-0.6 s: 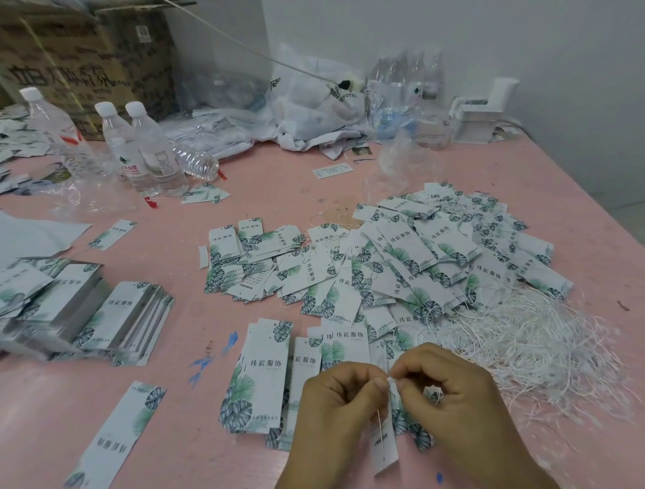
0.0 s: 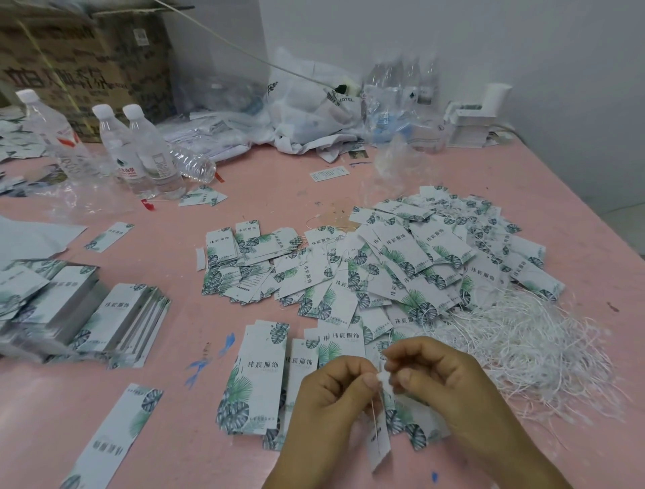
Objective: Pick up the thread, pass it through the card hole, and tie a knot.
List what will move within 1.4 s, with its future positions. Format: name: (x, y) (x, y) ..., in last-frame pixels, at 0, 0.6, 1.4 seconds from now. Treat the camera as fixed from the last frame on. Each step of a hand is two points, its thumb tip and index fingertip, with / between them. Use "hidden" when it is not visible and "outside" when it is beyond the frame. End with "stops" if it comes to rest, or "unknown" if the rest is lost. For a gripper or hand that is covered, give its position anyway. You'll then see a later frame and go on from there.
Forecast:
leaf-print paper tag: (378, 429) (382, 397) (405, 304)
white thread: (375, 408) (330, 381) (478, 417)
left hand: (379, 385)/(380, 386) (320, 336)/(333, 338) (365, 371)/(369, 362)
right hand: (394, 378)/(383, 355) (374, 405)/(373, 390) (416, 306)/(405, 301)

